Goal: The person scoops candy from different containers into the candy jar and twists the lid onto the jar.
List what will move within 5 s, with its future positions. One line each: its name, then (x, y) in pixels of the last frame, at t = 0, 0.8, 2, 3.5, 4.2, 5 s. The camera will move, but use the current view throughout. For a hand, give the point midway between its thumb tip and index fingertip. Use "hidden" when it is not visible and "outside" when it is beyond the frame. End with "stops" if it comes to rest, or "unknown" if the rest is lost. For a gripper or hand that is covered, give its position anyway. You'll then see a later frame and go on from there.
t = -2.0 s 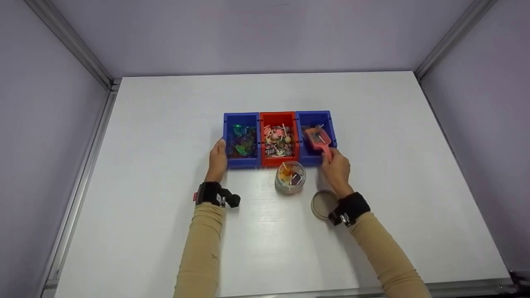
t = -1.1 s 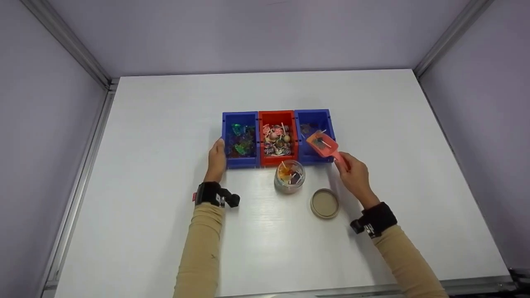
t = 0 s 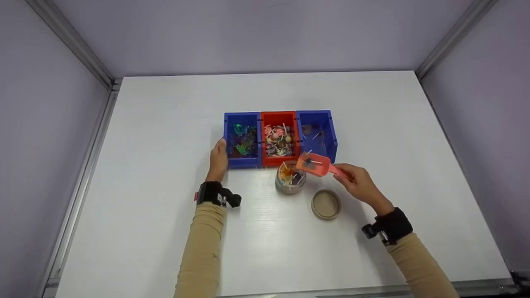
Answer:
pink plastic scoop: (319, 166) (319, 173) (317, 171) (328, 152) (324, 148) (317, 146)
right hand: (333, 171) (334, 176) (332, 171) (342, 153) (335, 147) (323, 142)

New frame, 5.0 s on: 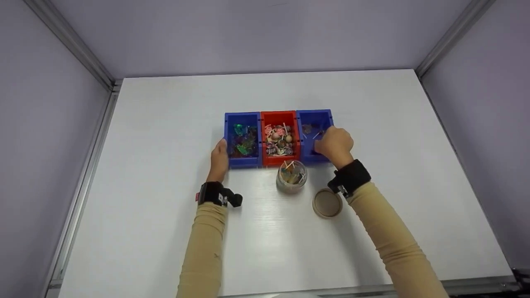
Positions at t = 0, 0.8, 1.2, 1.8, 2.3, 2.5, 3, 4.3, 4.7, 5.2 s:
right hand: (324, 141) (321, 142) (321, 152) (320, 147) (321, 143) (320, 143) (326, 148) (319, 142) (322, 146) (319, 141)

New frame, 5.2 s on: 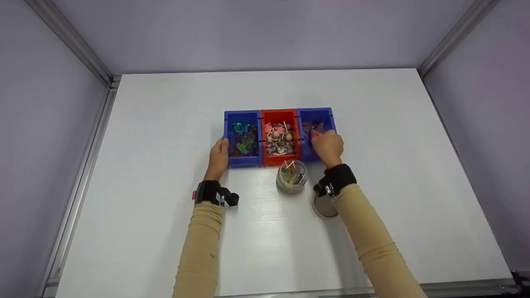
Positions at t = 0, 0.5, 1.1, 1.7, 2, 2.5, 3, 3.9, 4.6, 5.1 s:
right hand: (320, 140) (323, 140) (324, 139) (325, 140) (325, 141) (324, 142) (323, 142) (328, 147) (331, 147) (332, 150)

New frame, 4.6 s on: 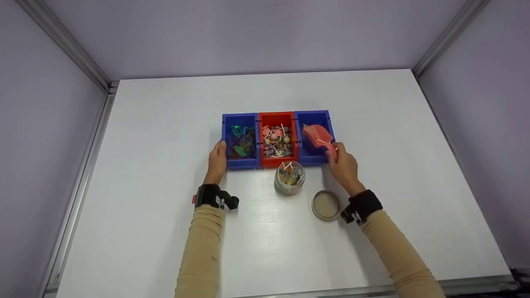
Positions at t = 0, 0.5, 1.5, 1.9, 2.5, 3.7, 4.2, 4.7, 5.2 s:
pink plastic scoop: (320, 138) (320, 142) (319, 160) (315, 169) (311, 172) (315, 167) (308, 167) (306, 174) (296, 165)
right hand: (329, 148) (329, 152) (330, 168) (328, 176) (325, 175) (328, 169) (320, 169) (320, 174) (307, 168)

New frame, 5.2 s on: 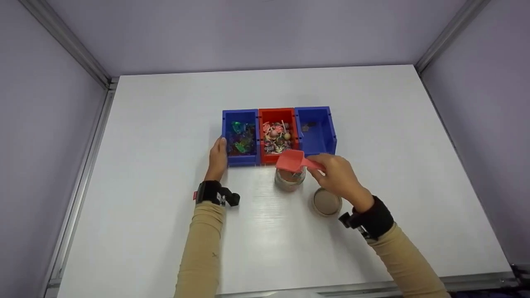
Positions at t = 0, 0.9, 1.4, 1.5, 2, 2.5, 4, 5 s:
pink plastic scoop: (296, 161) (297, 167) (304, 173) (305, 173) (306, 173) (307, 168) (320, 139) (320, 144)
right hand: (307, 165) (308, 171) (316, 178) (317, 178) (320, 177) (321, 172) (327, 146) (330, 151)

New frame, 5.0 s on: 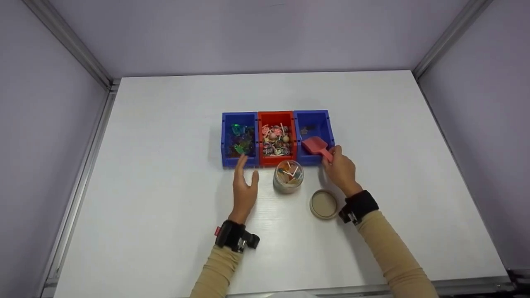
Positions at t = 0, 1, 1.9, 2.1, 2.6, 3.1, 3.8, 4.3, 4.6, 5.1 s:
round beige jar lid: (324, 204) (324, 204) (324, 204) (325, 203) (321, 202) (320, 199) (320, 188) (316, 174) (307, 171) (293, 173)
left hand: (252, 162) (289, 173) stops
right hand: (328, 154) (329, 162) (326, 188) (319, 194) (317, 200) (317, 195) (318, 179) (322, 171) (313, 171) (296, 172)

